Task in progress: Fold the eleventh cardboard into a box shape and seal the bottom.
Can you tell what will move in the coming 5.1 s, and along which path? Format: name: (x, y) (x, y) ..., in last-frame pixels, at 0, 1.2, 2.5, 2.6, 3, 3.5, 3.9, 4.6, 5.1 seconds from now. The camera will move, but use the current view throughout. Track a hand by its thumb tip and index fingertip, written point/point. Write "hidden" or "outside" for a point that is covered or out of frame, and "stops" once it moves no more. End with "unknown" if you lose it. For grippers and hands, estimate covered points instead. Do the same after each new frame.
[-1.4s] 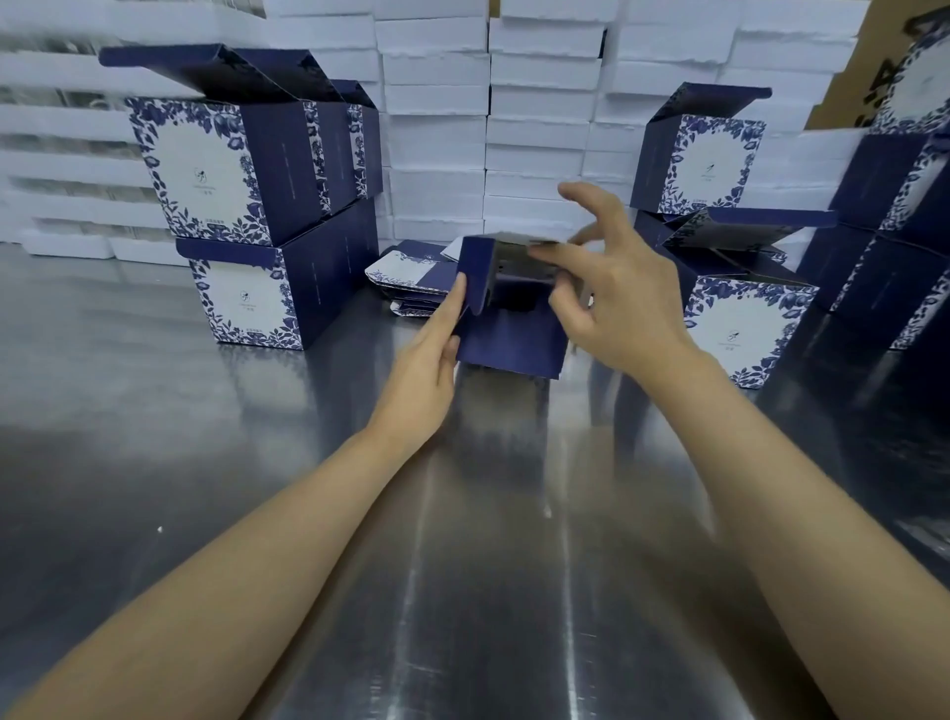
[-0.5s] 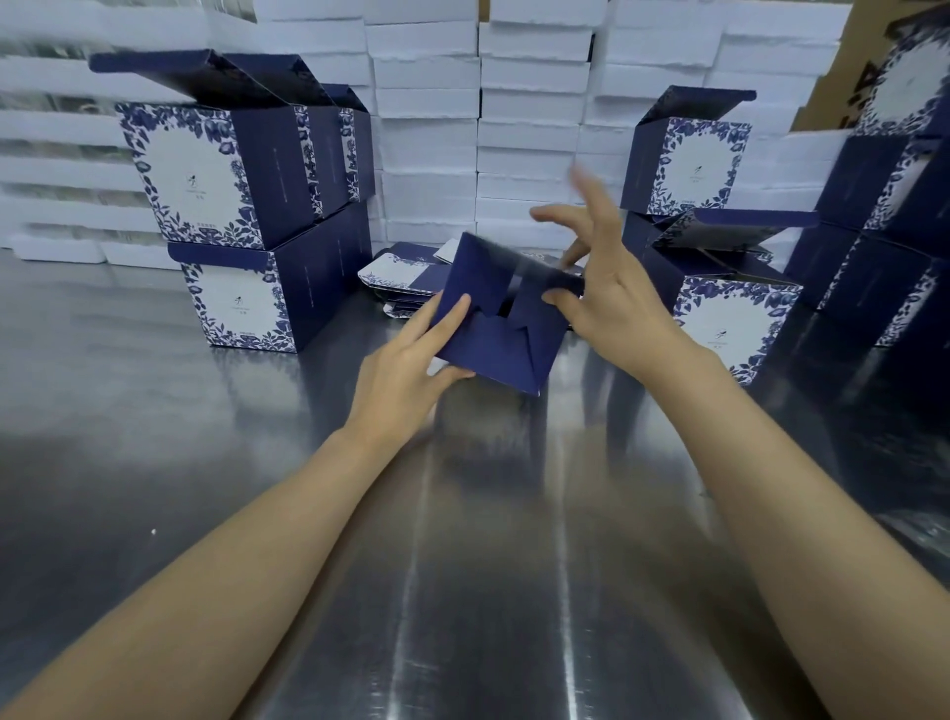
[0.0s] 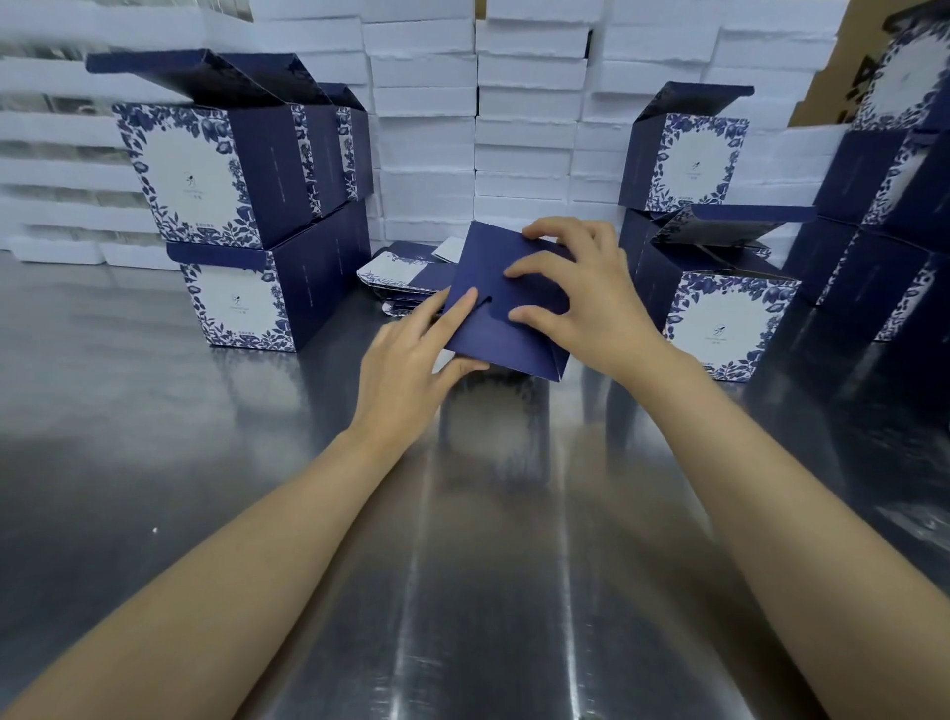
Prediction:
navy floral cardboard box: (512, 300) (490, 283) (481, 338) (484, 341) (472, 346) (498, 351) (495, 359) (490, 347) (487, 335)
left hand: (482, 352)/(464, 291) (393, 375)/(437, 331) (434, 304)/(422, 257) (445, 312)/(444, 259) (429, 253)/(423, 316) (446, 261)/(423, 281) (444, 272)/(429, 289) (432, 297)/(409, 307) (448, 280)/(408, 306)
right hand: (511, 310)/(510, 272) (524, 347)/(571, 231) (514, 321)/(524, 292) (527, 310)/(528, 303) (513, 263)/(505, 276) (543, 273)/(555, 289) (553, 281)/(562, 289) (549, 294)/(564, 302) (534, 276)/(572, 309)

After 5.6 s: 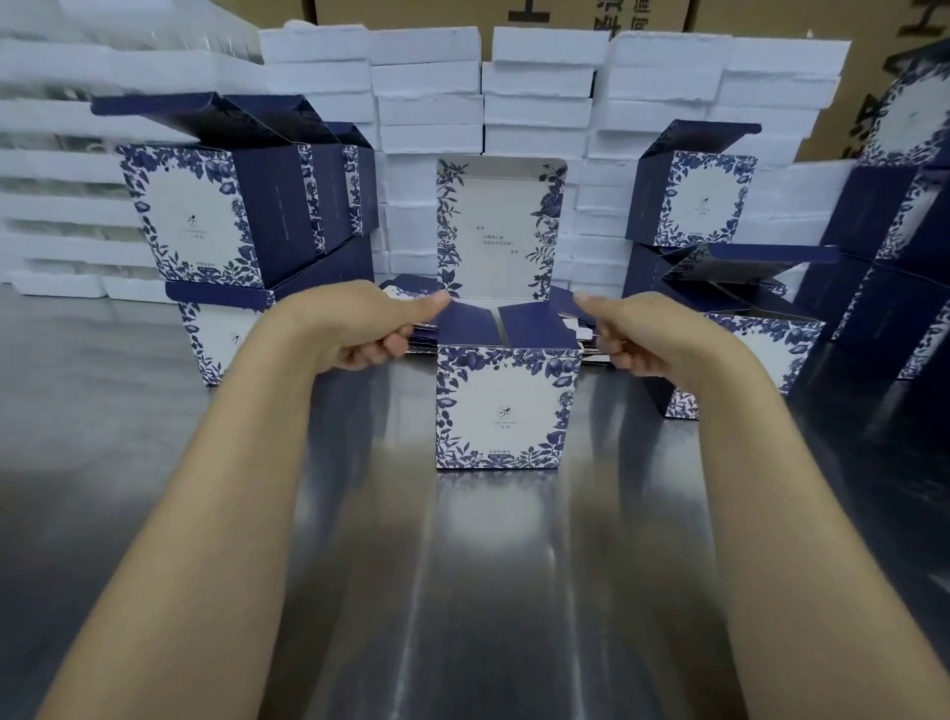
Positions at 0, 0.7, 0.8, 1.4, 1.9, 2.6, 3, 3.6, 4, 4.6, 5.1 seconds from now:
navy floral cardboard box: (503, 383) (507, 382) (507, 382) (510, 380) (510, 382) (501, 390) (511, 387) (519, 397) (458, 393) stops
left hand: (457, 299)/(410, 336) (483, 311)/(483, 307) (488, 314)/(494, 316) (498, 281)/(496, 314) (475, 258)/(480, 281) (518, 259)/(514, 266) (489, 244)/(484, 262) (481, 344)/(504, 344) (446, 314)/(459, 315) (477, 312)/(444, 295) (474, 312)/(446, 299)
right hand: (568, 297)/(594, 329) (560, 319)/(540, 317) (537, 322)/(528, 318) (521, 292)/(512, 287) (555, 262)/(548, 270) (527, 264)/(529, 269) (535, 256)/(548, 274) (558, 291)/(559, 288) (518, 334)/(530, 365) (510, 316)/(509, 324) (507, 350)/(485, 311)

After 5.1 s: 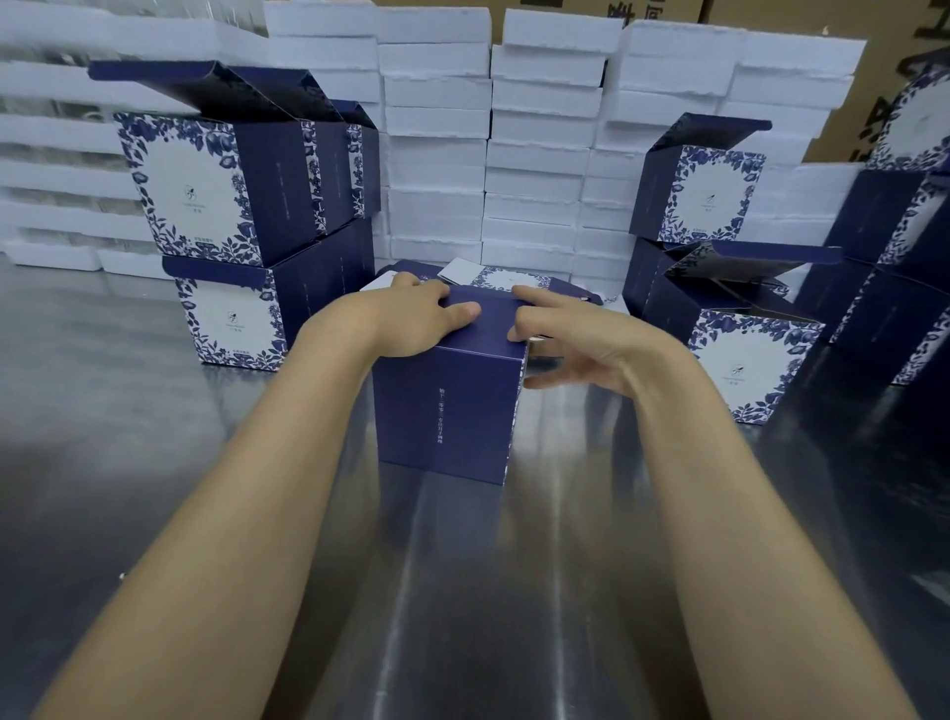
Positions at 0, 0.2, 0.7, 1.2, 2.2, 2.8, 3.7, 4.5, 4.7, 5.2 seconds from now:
navy floral cardboard box: (451, 386) (453, 387) (453, 388) (461, 388) (480, 395) (485, 392) (469, 382) (457, 381) (459, 368) (478, 366)
left hand: (475, 299)/(447, 285) (478, 301)/(449, 287) (477, 301)/(446, 287) (478, 303)/(443, 282) (483, 318)/(475, 309) (488, 315)/(474, 313) (441, 300)/(445, 292) (422, 312)/(385, 329) (429, 306)/(435, 276) (460, 252)/(446, 276)
right hand: (507, 338)/(486, 298) (515, 332)/(492, 305) (507, 303)/(495, 302) (516, 310)/(549, 332) (540, 308)/(563, 324) (536, 303)/(558, 339) (511, 317)/(554, 345) (511, 366)/(481, 308) (496, 340)/(480, 311) (523, 268)/(513, 266)

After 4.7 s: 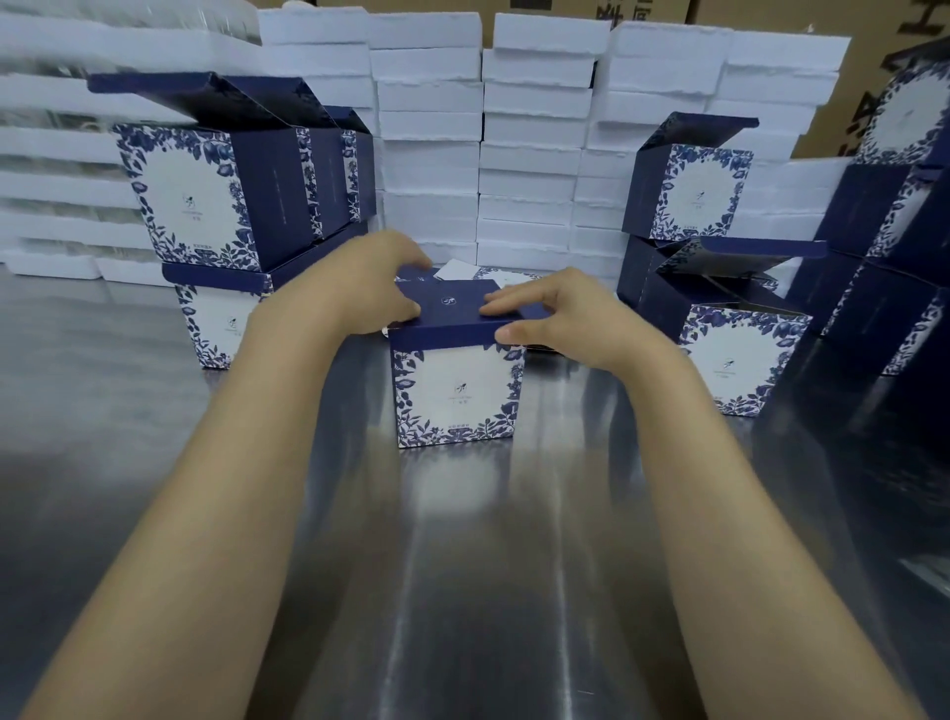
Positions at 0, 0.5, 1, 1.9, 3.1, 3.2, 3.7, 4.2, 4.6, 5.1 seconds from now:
navy floral cardboard box: (456, 367) (473, 364) (492, 370) (516, 373) (502, 355) (501, 355) (505, 345) (491, 309) (538, 273) (706, 100)
left hand: (424, 307)/(430, 277) (454, 254)/(440, 278) (480, 250)/(470, 273) (499, 328)/(510, 301) (494, 341)/(476, 297) (504, 365)/(468, 293) (485, 404)/(446, 324) (471, 366)/(446, 313) (489, 363)/(461, 283) (481, 364)/(467, 311)
right hand: (490, 339)/(475, 311) (515, 268)/(506, 266) (507, 266)/(497, 267) (541, 287)/(539, 289) (510, 341)/(525, 304) (507, 349)/(529, 302) (487, 391)/(573, 299) (498, 373)/(545, 312) (468, 329)/(610, 290) (619, 177)/(810, 83)

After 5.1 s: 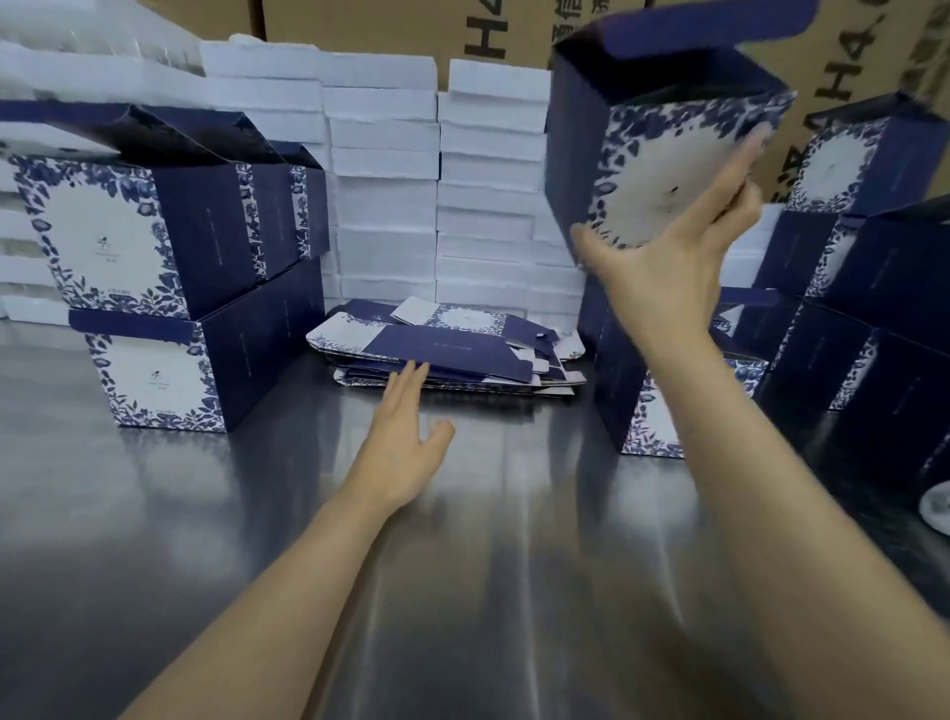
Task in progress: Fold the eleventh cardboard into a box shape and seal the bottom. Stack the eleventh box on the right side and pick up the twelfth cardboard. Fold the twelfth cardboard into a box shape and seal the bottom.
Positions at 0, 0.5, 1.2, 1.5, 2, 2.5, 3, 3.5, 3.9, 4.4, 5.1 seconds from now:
navy floral cardboard box: (661, 156) (690, 251) stops
navy floral cardboard box blank: hidden hidden hidden hidden hidden (444, 356) (475, 265) (487, 330) (463, 393) (442, 429) (442, 447)
left hand: (440, 415)/(424, 357) (441, 421)/(451, 402) (432, 414)/(449, 420) (432, 422)/(417, 456) (449, 451)/(419, 483) (451, 455)/(424, 485) (453, 444)/(441, 474) (379, 383)/(442, 391) (405, 425)/(426, 397) (437, 455)/(450, 418) (421, 450)/(375, 415)
right hand: (577, 227)/(756, 143) (634, 286)/(749, 220) (560, 276)/(556, 309) (457, 419)/(469, 443) (464, 396)/(462, 371) (505, 370)/(488, 357) (626, 259)/(623, 232) (548, 304)/(547, 254) (459, 380)/(490, 376) (449, 438)/(453, 423) (473, 438)/(501, 407)

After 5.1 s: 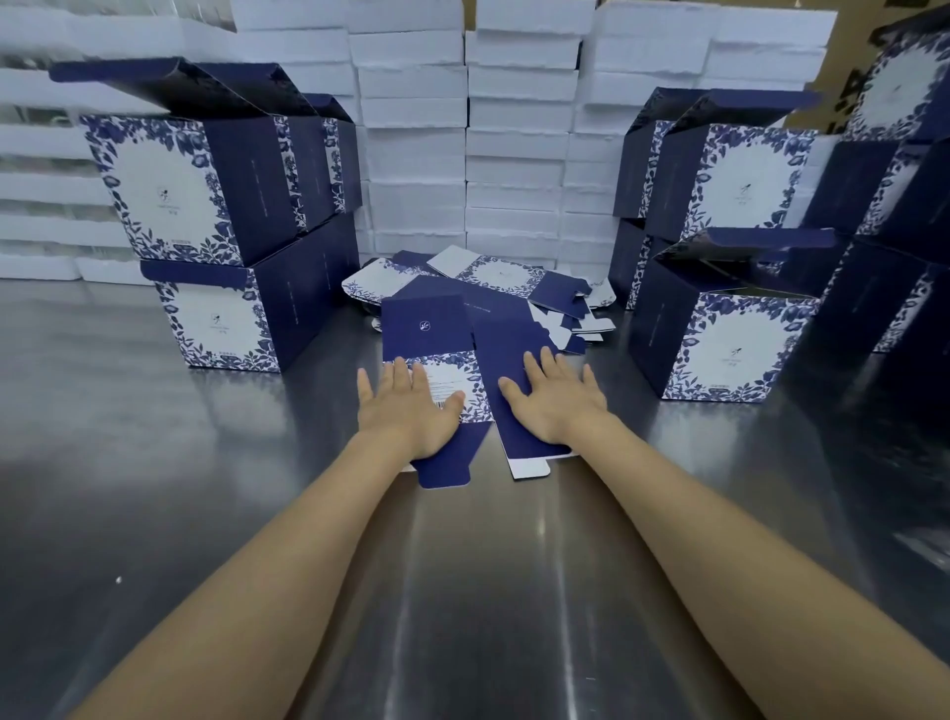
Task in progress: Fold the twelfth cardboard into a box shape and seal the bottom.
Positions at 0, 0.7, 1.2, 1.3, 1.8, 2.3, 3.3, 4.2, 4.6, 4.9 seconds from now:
navy floral cardboard box blank: (475, 386) (521, 327) (498, 310) (498, 307) (499, 312) (470, 316) (475, 311) (492, 325) (499, 331) (513, 310)
left hand: (455, 388)/(412, 358) (395, 315)/(417, 305) (501, 400)/(456, 311) (467, 368)/(455, 315) (413, 326)/(426, 350) (375, 317)/(394, 325) (435, 338)/(419, 311) (458, 359)/(467, 278) (469, 403)/(464, 294) (494, 385)/(476, 289)
right hand: (504, 377)/(530, 350) (595, 355)/(580, 358) (526, 394)/(522, 364) (527, 375)/(521, 342) (577, 327)/(598, 295) (556, 380)/(523, 301) (547, 339)/(531, 297) (545, 294)/(490, 283) (537, 321)/(497, 277) (539, 286)/(530, 207)

